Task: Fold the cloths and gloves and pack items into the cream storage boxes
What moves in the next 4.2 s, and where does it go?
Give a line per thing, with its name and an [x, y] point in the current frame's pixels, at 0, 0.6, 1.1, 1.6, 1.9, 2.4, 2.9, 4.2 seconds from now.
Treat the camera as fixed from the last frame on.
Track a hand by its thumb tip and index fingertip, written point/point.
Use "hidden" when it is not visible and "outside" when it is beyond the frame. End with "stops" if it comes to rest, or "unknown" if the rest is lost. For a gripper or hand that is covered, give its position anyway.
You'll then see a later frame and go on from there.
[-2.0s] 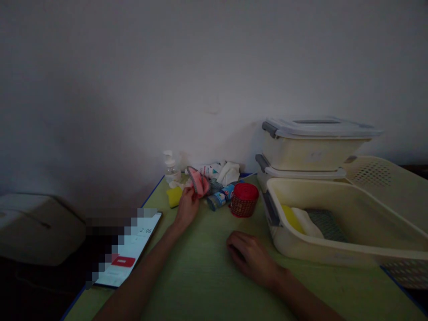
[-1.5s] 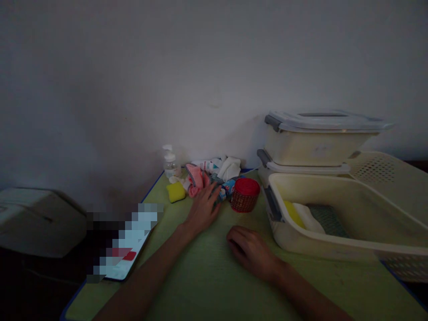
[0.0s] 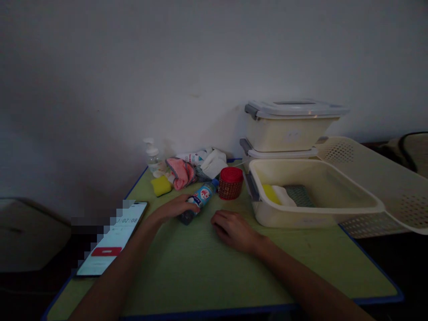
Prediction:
blue dish soap bottle: [201, 199] [196, 187] [203, 192] [207, 196] [205, 197] [200, 200] [201, 209] [312, 173]
left hand: [199, 208]/[200, 204] [211, 198]/[207, 190] [224, 208]/[215, 193] [206, 184]/[222, 196] [202, 183]/[222, 194] [190, 173]/[209, 178] [198, 184]/[198, 183] [247, 165]/[238, 158]
right hand: [215, 225]/[214, 229] [212, 222]/[211, 217] [206, 226]/[205, 207] [208, 231]/[207, 214] [207, 232]/[206, 215] [211, 215]/[206, 211] [198, 243]/[207, 212] [309, 188]/[297, 165]

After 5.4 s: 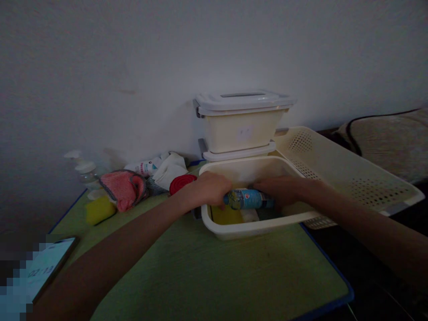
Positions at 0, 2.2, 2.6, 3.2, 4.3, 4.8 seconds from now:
left hand: [223, 207]/[224, 196] [225, 208]/[225, 194] [230, 187]/[229, 182] [216, 178]/[212, 163] [200, 138]/[197, 130] [209, 102]/[207, 109]
right hand: [270, 204]/[257, 196] [248, 185]/[249, 182] unknown

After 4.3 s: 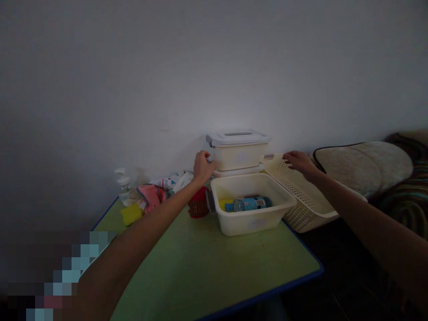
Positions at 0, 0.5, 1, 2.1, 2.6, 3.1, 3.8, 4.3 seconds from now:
white box lid with grey handle: [239, 136] [239, 136] [242, 136] [259, 163] [253, 185] [251, 190] stops
left hand: [213, 160]/[211, 156] [219, 139]/[218, 143] [217, 136]/[219, 138] [231, 186]/[217, 161] [226, 209]/[215, 186] [224, 212]/[215, 191] [223, 212]/[220, 197] [223, 211]/[219, 196]
right hand: [281, 154]/[282, 159] [274, 129]/[266, 138] unknown

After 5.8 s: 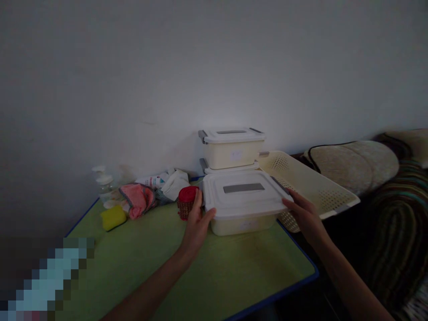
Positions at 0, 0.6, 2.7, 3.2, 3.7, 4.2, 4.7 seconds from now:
white box lid with grey handle: [244, 190] [244, 190] [245, 198] stops
cream storage box: [230, 169] [230, 169] [232, 168] [244, 149] [254, 172] [255, 184] [252, 178]
cream storage box: [233, 153] [233, 153] [233, 153] [254, 107] [270, 113] [268, 124] [263, 121]
white box lid with grey handle: [232, 134] [232, 134] [232, 134] [258, 80] [277, 74] [273, 86] [268, 87]
left hand: [213, 207]/[200, 187] [214, 206]/[199, 187] [210, 162]/[213, 159] [214, 131]/[219, 128] [213, 146]/[224, 147] unknown
right hand: [282, 198]/[280, 187] [281, 196]/[278, 186] [256, 159]/[253, 156] [277, 135]/[272, 131] [298, 146]/[290, 143] [304, 157]/[298, 152] [292, 152]/[286, 149]

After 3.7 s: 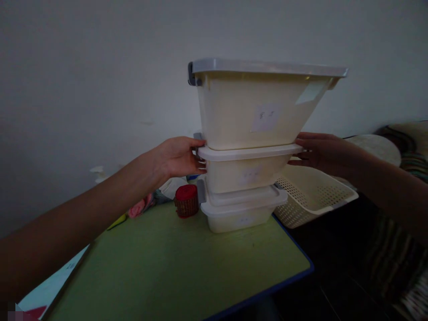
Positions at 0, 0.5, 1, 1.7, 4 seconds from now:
cream storage box: [242, 216] [242, 216] [241, 209] [230, 181] [225, 172]
white box lid with grey handle: [243, 198] [243, 198] [242, 198] [231, 171] [227, 165]
cream storage box: [247, 169] [249, 181] [245, 175] [231, 152] [228, 147]
cream storage box: [261, 109] [260, 120] [254, 118] [234, 113] [248, 118]
white box lid with grey handle: [266, 69] [264, 81] [258, 82] [234, 90] [254, 74]
right hand: [292, 142]/[283, 139] [298, 153]/[291, 148] [286, 148]/[280, 145] [261, 135]/[258, 132] [298, 153]/[293, 120]

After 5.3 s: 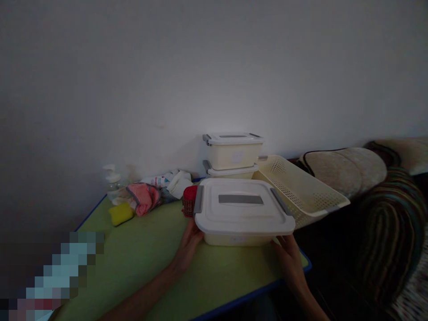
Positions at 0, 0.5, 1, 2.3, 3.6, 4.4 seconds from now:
white box lid with grey handle: [241, 202] [240, 201] [240, 201] [240, 201] [243, 173] [237, 132]
left hand: [204, 228]/[203, 210] [194, 218]/[198, 216] [206, 193]/[202, 186] [191, 199]/[187, 191] [203, 196]/[193, 164] [220, 136]/[207, 124]
right hand: [272, 240]/[273, 220] [276, 236]/[273, 221] [269, 192]/[270, 192] unknown

